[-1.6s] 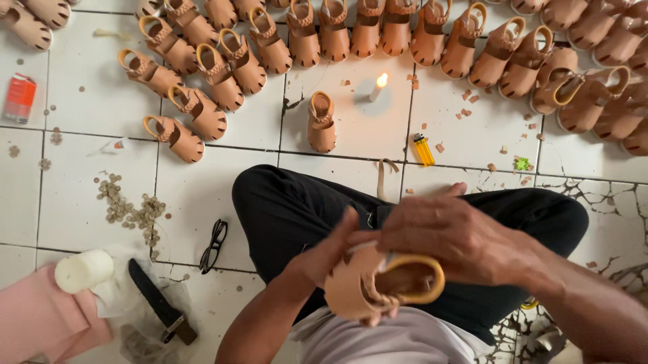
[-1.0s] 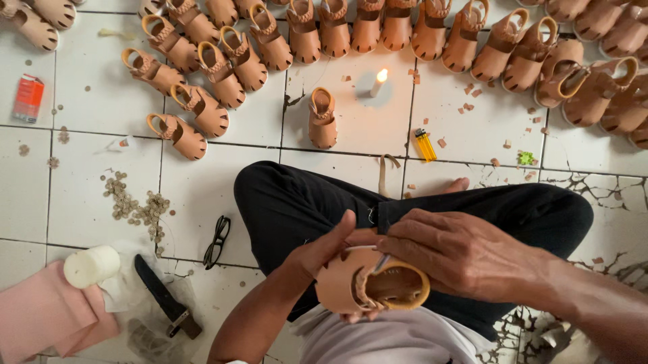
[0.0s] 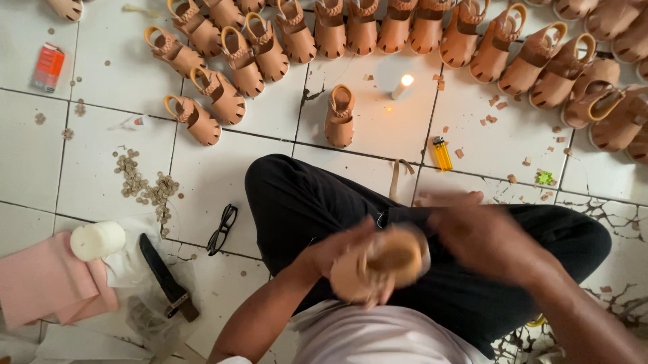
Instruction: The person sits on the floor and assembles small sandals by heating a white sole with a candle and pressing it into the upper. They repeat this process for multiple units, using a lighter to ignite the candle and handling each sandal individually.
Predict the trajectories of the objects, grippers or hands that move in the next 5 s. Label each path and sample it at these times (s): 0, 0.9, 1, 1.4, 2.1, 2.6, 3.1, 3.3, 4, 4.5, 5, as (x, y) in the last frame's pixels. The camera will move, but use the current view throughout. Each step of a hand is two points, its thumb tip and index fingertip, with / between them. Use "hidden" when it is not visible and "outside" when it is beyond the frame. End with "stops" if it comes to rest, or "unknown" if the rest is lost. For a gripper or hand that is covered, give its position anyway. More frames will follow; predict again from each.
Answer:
small tan sandal: (378, 265) (359, 128) (361, 147) (368, 177) (439, 234) (447, 231) outside outside outside stops
small tan sandal: (339, 116) (447, 160) (459, 161) (469, 182) (519, 255) (536, 250) outside outside outside stops
small tan sandal: hidden hidden hidden hidden outside outside outside outside outside outside (460, 168)
small tan sandal: hidden hidden hidden hidden outside outside outside outside outside outside (421, 178)
left hand: (365, 218)/(394, 263) (335, 133)/(347, 115) (342, 172)/(348, 132) (337, 200)/(356, 155) (428, 223)/(449, 213) (452, 208)/(468, 200) (382, 203)/(381, 186) (370, 194)/(369, 179) unknown
right hand: (443, 228)/(429, 197) (478, 166)/(475, 142) (489, 175)/(489, 150) (497, 203)/(503, 152) (509, 279)/(526, 227) (491, 264)/(494, 248) outside outside outside outside (472, 175)/(484, 158)

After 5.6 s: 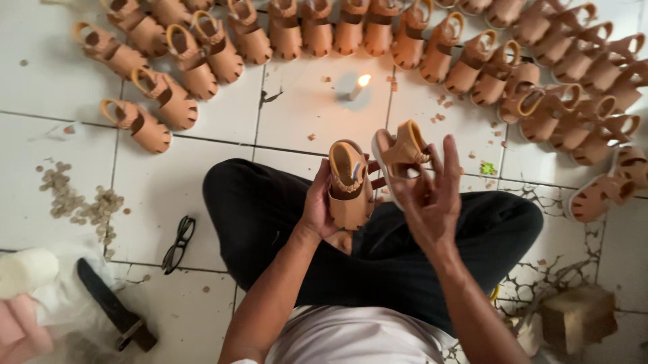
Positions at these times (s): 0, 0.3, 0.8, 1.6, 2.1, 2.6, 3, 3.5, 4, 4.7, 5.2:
small tan sandal: (403, 162) (406, 178) (395, 188) (406, 68) (409, 74) (406, 74) (404, 75) (408, 85) (414, 62) (409, 67) (434, 64)
small tan sandal: (348, 186) (351, 188) (355, 186) (314, 125) stops
left hand: (322, 158)/(364, 157) (328, 160)/(367, 162) (338, 164)/(364, 164) (285, 112)/(322, 109) (285, 110)/(323, 110) (285, 110)/(322, 109) (288, 111)/(324, 110) (290, 111)/(325, 111) stops
right hand: (402, 186)/(440, 153) (401, 190)/(407, 167) (416, 192)/(406, 174) (400, 66)/(416, 42) (405, 74)/(416, 52) (406, 69)/(411, 52) (406, 72)/(410, 55) (412, 80)/(422, 61) (392, 91)/(417, 39) (401, 91)/(411, 45) (432, 60)/(440, 36)

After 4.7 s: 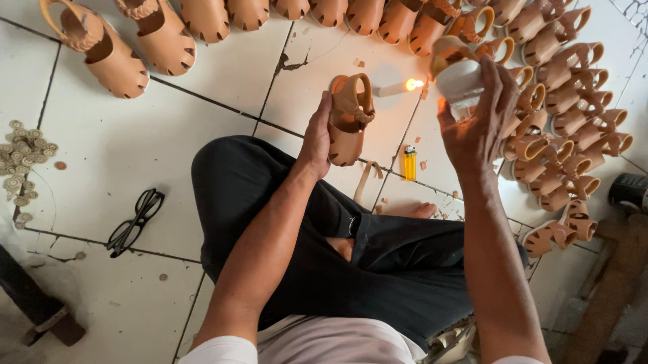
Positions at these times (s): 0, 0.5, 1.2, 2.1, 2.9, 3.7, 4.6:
small tan sandal: (459, 81) (490, 90) (456, 87) (401, 167) (409, 196) (413, 248) (423, 257)
small tan sandal: (349, 119) (350, 119) (350, 119) (326, 128) stops
left hand: (325, 93)/(356, 101) (326, 92)/(361, 103) (325, 91)/(365, 99) (384, 182)/(369, 141) (401, 218)/(408, 201) (416, 290)/(414, 223) (433, 309)/(431, 238)
right hand: (445, 105)/(486, 65) (507, 92)/(516, 65) (473, 85)/(484, 60) (427, 187)/(443, 153) (447, 209)/(439, 207) (426, 258)/(433, 223) (419, 260)/(430, 236)

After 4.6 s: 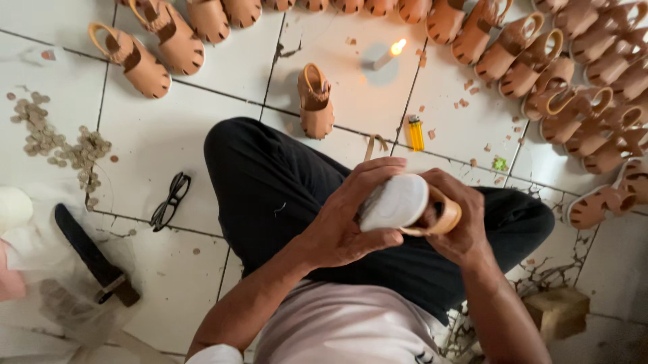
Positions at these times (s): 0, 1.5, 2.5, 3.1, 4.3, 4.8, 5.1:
small tan sandal: (407, 204) (464, 122) stops
small tan sandal: (315, 101) (312, 92) (461, 66) (422, 38) (416, 37) (416, 40) (386, 81)
left hand: (401, 240)/(396, 174) (325, 98)/(317, 89) (361, 61)/(362, 31) (375, 66)/(377, 35) (377, 64)/(381, 35) (370, 65)/(371, 48) (383, 113)/(402, 90)
right hand: (404, 209)/(413, 184) (481, 138)/(497, 119) (487, 86)/(496, 55) (443, 53)/(459, 21) (431, 49)/(450, 14) (424, 60)/(446, 20) (405, 116)/(435, 74)

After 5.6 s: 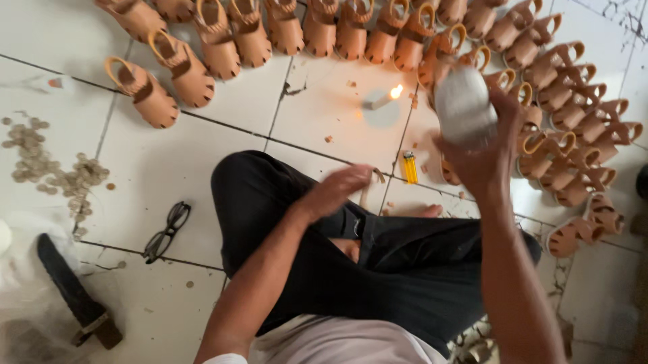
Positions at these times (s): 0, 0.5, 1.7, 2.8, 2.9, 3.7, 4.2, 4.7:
small tan sandal: (465, 107) (421, 76) (359, 173) (373, 207) (382, 209) (413, 240) (419, 247) (419, 250)
left hand: (376, 182)/(381, 167) (359, 153)/(368, 151) (368, 189)/(365, 166) (367, 214)/(379, 190) (382, 229)/(381, 186) (424, 284)/(404, 210) (428, 294)/(414, 219) (425, 291)/(415, 223)
right hand: (435, 141)/(489, 101) (417, 109)/(443, 62) (379, 192)/(395, 156) (411, 225)/(408, 189) (400, 221)/(400, 193) (409, 245)/(421, 213) (417, 259)/(425, 224) (413, 260)/(424, 227)

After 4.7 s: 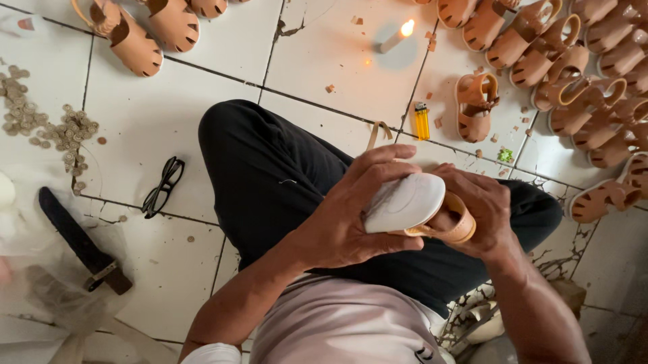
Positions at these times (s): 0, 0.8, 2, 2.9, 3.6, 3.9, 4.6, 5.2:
small tan sandal: (476, 106) (476, 106) (442, 179) (495, 226) (578, 191) (584, 192) stops
small tan sandal: (417, 206) (353, 176) (359, 201) (482, 192) (548, 223) (551, 219) stops
small tan sandal: (605, 123) (605, 123) (605, 123) (605, 123) (605, 123) (605, 123) (595, 129) (426, 171)
small tan sandal: (618, 148) (618, 148) (618, 148) (618, 148) (618, 148) (618, 148) (625, 142) (467, 157)
left hand: (419, 252)/(413, 176) (322, 143)/(377, 151) (356, 158)/(374, 151) (361, 130)/(380, 155) (299, 125)/(309, 127) (277, 118)/(289, 122) (301, 126)/(310, 126) (395, 137)/(418, 132)
right hand: (413, 218)/(428, 182) (403, 210)/(392, 178) (445, 204)/(444, 149) (486, 246)/(500, 241) (538, 212)/(562, 215) (592, 162)/(629, 144) (599, 143)/(606, 131) (454, 188)/(475, 161)

